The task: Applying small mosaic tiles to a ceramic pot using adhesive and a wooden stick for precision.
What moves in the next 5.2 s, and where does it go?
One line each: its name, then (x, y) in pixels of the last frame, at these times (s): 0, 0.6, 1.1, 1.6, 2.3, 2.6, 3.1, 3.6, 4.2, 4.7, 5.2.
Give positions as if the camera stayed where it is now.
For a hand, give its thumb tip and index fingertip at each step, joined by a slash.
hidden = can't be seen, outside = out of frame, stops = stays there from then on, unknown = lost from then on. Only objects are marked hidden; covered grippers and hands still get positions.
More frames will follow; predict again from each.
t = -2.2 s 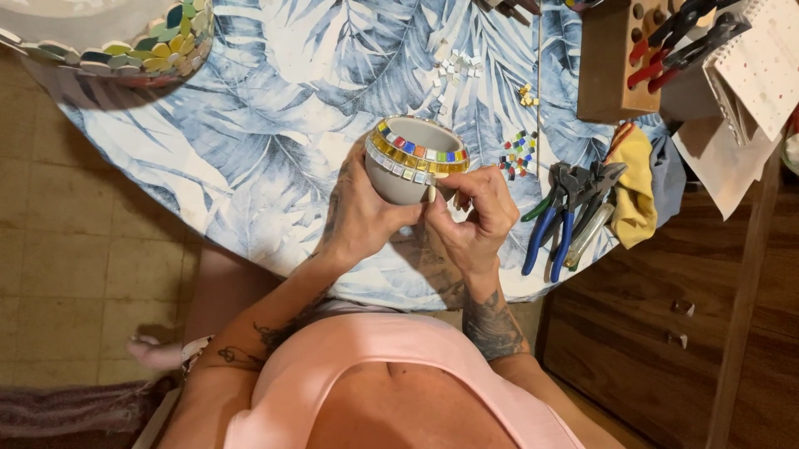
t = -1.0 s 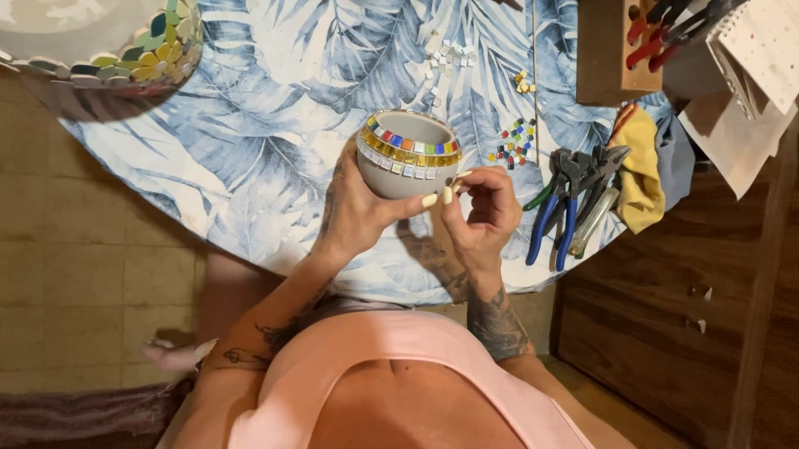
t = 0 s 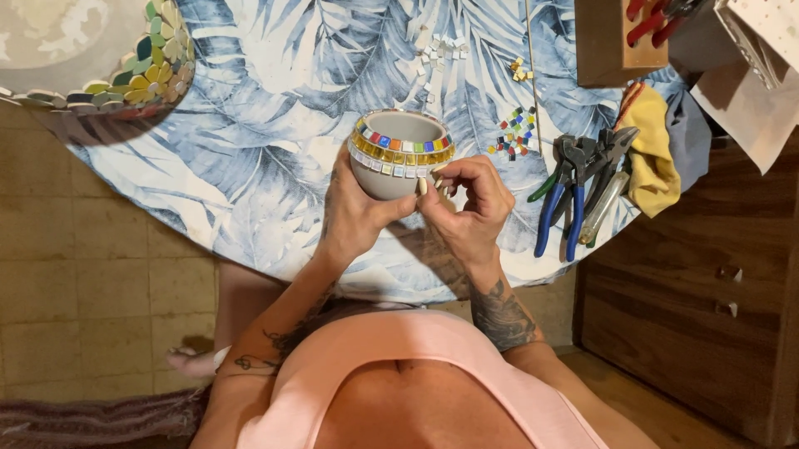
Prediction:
small gray mosaic pot: (399, 155) (400, 154) (402, 153) (402, 156) (394, 155) (395, 156) (395, 158) (384, 157) stops
white glue bottle: outside outside outside outside outside hidden hidden hidden (620, 250) (623, 247) (604, 255)
long thin wooden stick: (532, 60) (532, 60) (532, 60) (528, 14) (554, 50) (467, 159) (332, 120) stops
left hand: (429, 199)/(358, 132) (429, 199)/(354, 131) (423, 201)/(356, 133) (423, 205)/(363, 129) (419, 201)/(376, 124) (415, 205)/(372, 129) (409, 203)/(375, 132) (397, 200)/(373, 128) (403, 199)/(362, 130) (398, 205)/(360, 148) (407, 199)/(365, 144)
right hand: (423, 177)/(445, 172) (433, 186)/(427, 181) (451, 181)/(447, 172) (535, 107)/(554, 92) (553, 160)/(555, 154) (526, 177)/(520, 165) outside outside (513, 232)/(615, 234) (518, 228)/(615, 245) (492, 215)/(621, 230)

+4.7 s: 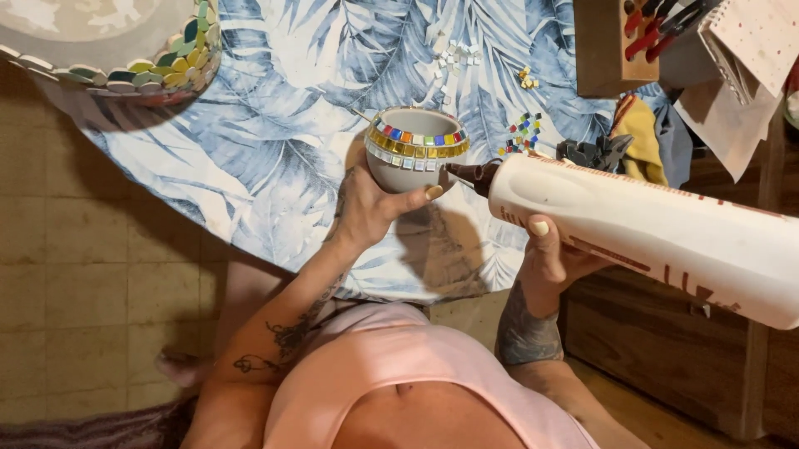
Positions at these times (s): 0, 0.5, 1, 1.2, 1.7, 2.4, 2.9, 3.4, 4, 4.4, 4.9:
small gray mosaic pot: (415, 150) (416, 151) (420, 150) (421, 151) (422, 151) (424, 149) (432, 146) (423, 137) (417, 141) stops
white glue bottle: (643, 234) (636, 237) (636, 236) (630, 241) (639, 238) (640, 228) hidden hidden (510, 6) stops
small silver mirror tile: hidden hidden hidden hidden hidden hidden hidden hidden (459, 70) (479, 75) (436, 150)
left hand: (434, 195)/(389, 143) (445, 189)/(396, 138) (446, 188)/(399, 130) (451, 192)/(406, 129) (450, 196)/(410, 126) (442, 197)/(400, 128) (444, 187)/(417, 120) (436, 179)/(396, 114) (429, 185)/(389, 126) (430, 176)/(409, 126) (433, 178)/(383, 128)
right hand: (535, 222)/(629, 235) (518, 207)/(643, 218) (517, 205)/(639, 210) (498, 213)/(614, 209) (519, 210)/(624, 192) (529, 200)/(625, 191) (576, 34)/(608, 49) unknown

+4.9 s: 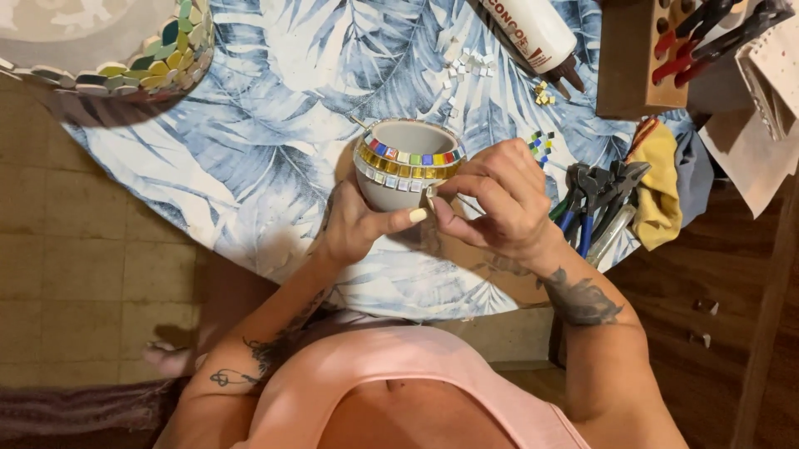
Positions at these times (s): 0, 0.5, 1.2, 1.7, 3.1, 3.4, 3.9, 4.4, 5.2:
right hand: (430, 190)/(443, 189) (429, 190)/(440, 189) (431, 192)/(442, 192) (432, 190)/(443, 191) (432, 191)/(444, 188) (433, 191)/(445, 188) (446, 205)/(452, 203) (446, 198)/(448, 199) (449, 193)/(446, 199)

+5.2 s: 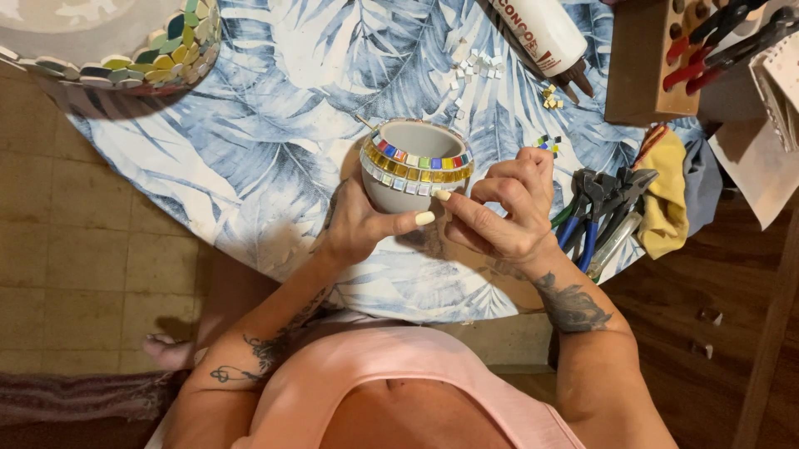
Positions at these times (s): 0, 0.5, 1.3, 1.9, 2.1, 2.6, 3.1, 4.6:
small silver mirror tile: hidden hidden (457, 94) (498, 124) (505, 121) (501, 143) (436, 193) (437, 193)
left hand: (427, 218)/(395, 144) (431, 219)/(397, 144) (418, 216)/(390, 135) (423, 220)/(398, 133) (426, 217)/(399, 134) (428, 219)/(408, 141) (431, 217)/(411, 143) (431, 221)/(401, 129)
right hand: (452, 197)/(449, 202) (496, 188)/(494, 185) (465, 86)/(463, 76) (502, 117)/(501, 125) (510, 119)/(496, 128) (505, 148)/(510, 132) (446, 198)/(454, 185) (438, 196)/(449, 189)

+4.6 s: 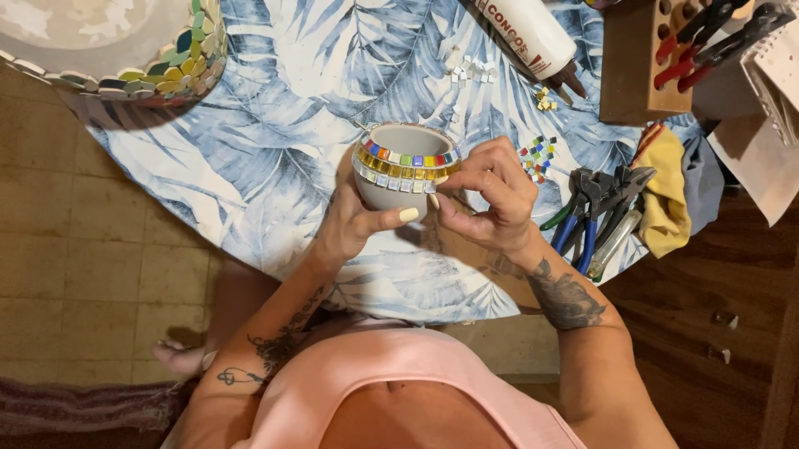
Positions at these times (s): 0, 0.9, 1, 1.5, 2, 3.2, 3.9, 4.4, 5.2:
long thin wooden stick: (358, 126) (358, 126) (358, 126) (358, 126) (358, 126) (559, 238) (601, 321) (592, 335) (576, 349)
right hand: (430, 191)/(441, 183) (447, 193)/(444, 198) (446, 195)/(442, 198) (444, 194)/(442, 196) (486, 178)/(490, 161) (553, 230)/(561, 221) (474, 237)/(468, 220) (459, 233)/(459, 216) (451, 234)/(449, 219)

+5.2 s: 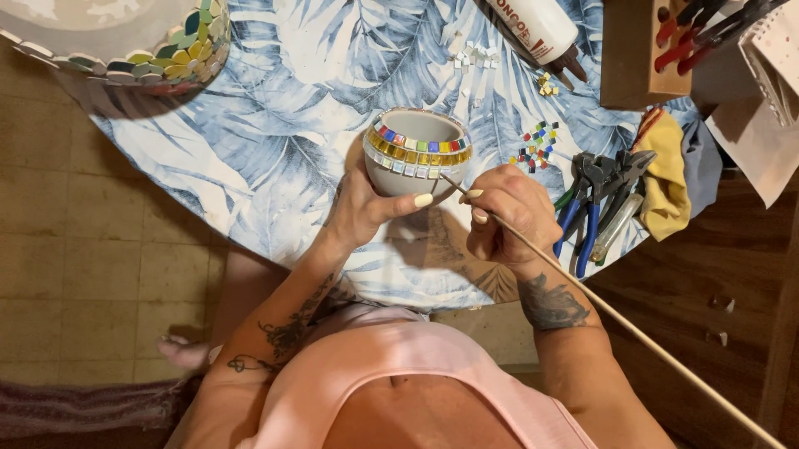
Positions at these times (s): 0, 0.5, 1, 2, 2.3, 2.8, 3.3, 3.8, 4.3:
long thin wooden stick: (605, 308) (593, 315) (564, 204) (517, 57) stops
small silver mirror tile: (434, 172) (436, 173) (434, 172) (451, 169) stops
left hand: (443, 195)/(413, 123) (436, 197)/(406, 126) (440, 197)/(407, 120) (445, 197)/(408, 110) (444, 196)/(404, 113) (448, 195)/(409, 106) (443, 197)/(410, 110) (449, 197)/(417, 109) (444, 199)/(411, 116)
right hand: (471, 208)/(466, 196) (471, 213)/(466, 201) (540, 202)/(516, 202) (457, 173)/(463, 167) (456, 171)/(464, 166) (455, 172)/(462, 168) (454, 173)/(461, 168) (461, 180)/(465, 173) (467, 184)/(460, 187)

